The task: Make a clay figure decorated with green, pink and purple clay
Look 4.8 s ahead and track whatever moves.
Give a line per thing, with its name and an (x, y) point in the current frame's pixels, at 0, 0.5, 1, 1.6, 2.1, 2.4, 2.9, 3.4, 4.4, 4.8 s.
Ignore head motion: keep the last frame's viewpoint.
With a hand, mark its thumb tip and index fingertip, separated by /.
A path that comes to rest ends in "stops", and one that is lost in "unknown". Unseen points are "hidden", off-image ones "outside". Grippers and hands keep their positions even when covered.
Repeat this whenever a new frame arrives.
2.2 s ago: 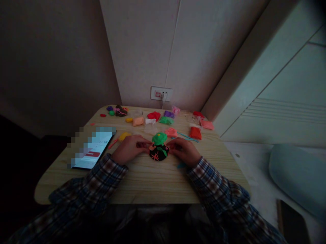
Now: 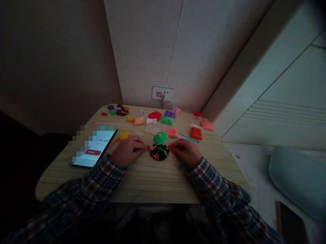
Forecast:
black clay figure with green top and pink trim: (160, 147) (159, 147) (161, 148) (163, 150) (155, 144) (151, 144) (150, 144) (150, 144) (149, 147) (146, 149)
left hand: (147, 149)/(151, 148) (143, 152)/(149, 152) (139, 147)/(147, 146) (153, 142)/(156, 143) (147, 140)/(149, 136) (145, 140)/(147, 138) (151, 159)/(147, 125) (155, 155)/(147, 123) (151, 158)/(149, 126) (147, 162)/(150, 130)

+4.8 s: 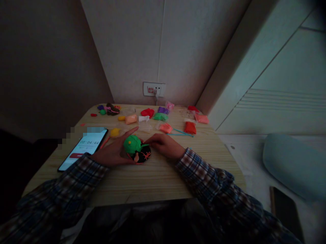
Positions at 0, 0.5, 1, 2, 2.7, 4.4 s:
black clay figure with green top and pink trim: (137, 149) (135, 151) (132, 151) (130, 145) (130, 144) (121, 136)
blue plastic clay knife: (172, 160) (172, 160) (172, 160) (182, 137) stops
left hand: (137, 162)/(139, 128) (136, 165)/(137, 130) (134, 161)/(131, 128) (133, 161)/(124, 123) (134, 157)/(130, 124) (134, 157)/(143, 145)
right hand: (151, 145)/(143, 144) (149, 148)/(143, 143) (136, 168)/(137, 141) (178, 139)/(178, 135) (186, 123)/(184, 118) unknown

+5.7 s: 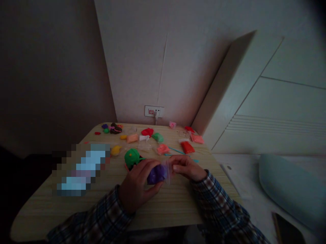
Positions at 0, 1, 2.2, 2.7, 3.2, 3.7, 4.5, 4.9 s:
small plastic bag of purple clay: (158, 174) (163, 183) (164, 183) (164, 189) (163, 186) (163, 183) (164, 188) (162, 190)
left hand: (159, 180)/(160, 164) (166, 188)/(164, 178) (165, 187)/(165, 179) (168, 196)/(165, 183) (167, 193)/(166, 180) (165, 190)/(166, 178) (167, 195)/(165, 183) (165, 195)/(164, 182)
right hand: (173, 169)/(168, 168) (166, 177)/(174, 186) (171, 177)/(175, 187) (172, 175)/(175, 186) (170, 177)/(174, 185) (172, 180)/(173, 185) (171, 182)/(174, 189) (168, 183)/(173, 188)

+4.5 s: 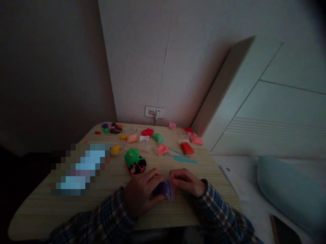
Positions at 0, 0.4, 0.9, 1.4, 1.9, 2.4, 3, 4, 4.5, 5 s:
small plastic bag of purple clay: (164, 188) (162, 189) (167, 179) (164, 175) (167, 178) (163, 173) (160, 172) (167, 168) (170, 178) (168, 182)
left hand: (166, 195)/(165, 183) (164, 195)/(164, 183) (162, 184)/(169, 173) (170, 185)/(169, 173) (170, 182)/(168, 172) (165, 180)/(159, 177) (163, 185)/(159, 194) (167, 177)/(166, 183) (162, 180)/(167, 169) (164, 182)/(171, 175)
right hand: (171, 182)/(173, 190) (168, 183)/(173, 188) (171, 173)/(180, 182) (169, 175)/(171, 184) (172, 174)/(172, 183) (167, 179)/(169, 187) (164, 182)/(169, 192) (172, 178)/(178, 190) (178, 178)/(187, 189) (178, 178)/(189, 190)

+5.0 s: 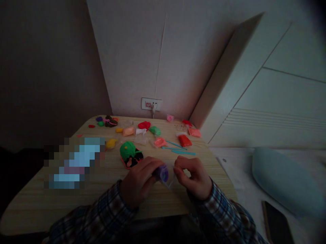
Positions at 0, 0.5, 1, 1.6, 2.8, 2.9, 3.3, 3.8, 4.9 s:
small plastic bag of purple clay: (164, 174) (155, 166) (153, 165) (154, 164) (161, 163) (160, 162) (164, 168) (154, 167) (154, 167)
small lump of purple clay: hidden hidden hidden hidden (162, 158) (162, 157) (172, 134) stops
blue plastic clay knife: (183, 152) (183, 152) (180, 155) (175, 145) hidden hidden (170, 155) stops
left hand: (159, 174)/(167, 167) (150, 163)/(156, 167) (158, 172)/(157, 161) (152, 165)/(157, 164) (165, 163)/(161, 174) (166, 164)/(162, 176) (169, 170)/(169, 177) (169, 174)/(161, 163) (156, 160)/(156, 163)
right hand: (174, 169)/(185, 181) (179, 145)/(178, 148) (181, 150)/(180, 148) (181, 152)/(179, 157) (169, 171)/(164, 171) (169, 172)/(165, 172) (175, 163)/(172, 163) (169, 167)/(163, 160) (162, 161)/(167, 165)

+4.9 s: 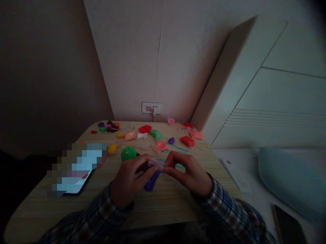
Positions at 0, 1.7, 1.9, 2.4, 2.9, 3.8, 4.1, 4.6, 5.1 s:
black clay figure with green top and pink trim: (129, 155) (129, 155) (129, 155) (129, 155) (127, 157) (122, 148) (126, 146) (137, 139) (140, 139)
small plastic bag of purple clay: (154, 174) (171, 129) (171, 132) (171, 130) (171, 130) (171, 130) (171, 130) (171, 130) hidden
small lump of purple clay: (172, 140) (172, 140) (172, 140) (170, 137) (164, 143) (146, 135) (142, 133) (159, 133) (167, 127)
left hand: (156, 167)/(157, 169) (158, 174)/(166, 179) (159, 177)/(167, 183) (162, 175)/(168, 176) (129, 160)/(115, 137) (123, 146)/(111, 123) (125, 143)/(114, 123) (138, 137)/(132, 115) (140, 138)/(134, 116)
right hand: (162, 168)/(168, 171) (176, 125)/(179, 131) (175, 129)/(178, 129) (168, 142)/(170, 137) (166, 146)/(165, 143) (149, 136)/(147, 138) (141, 132)/(142, 136) (161, 133)/(161, 137) (168, 130)/(170, 131)

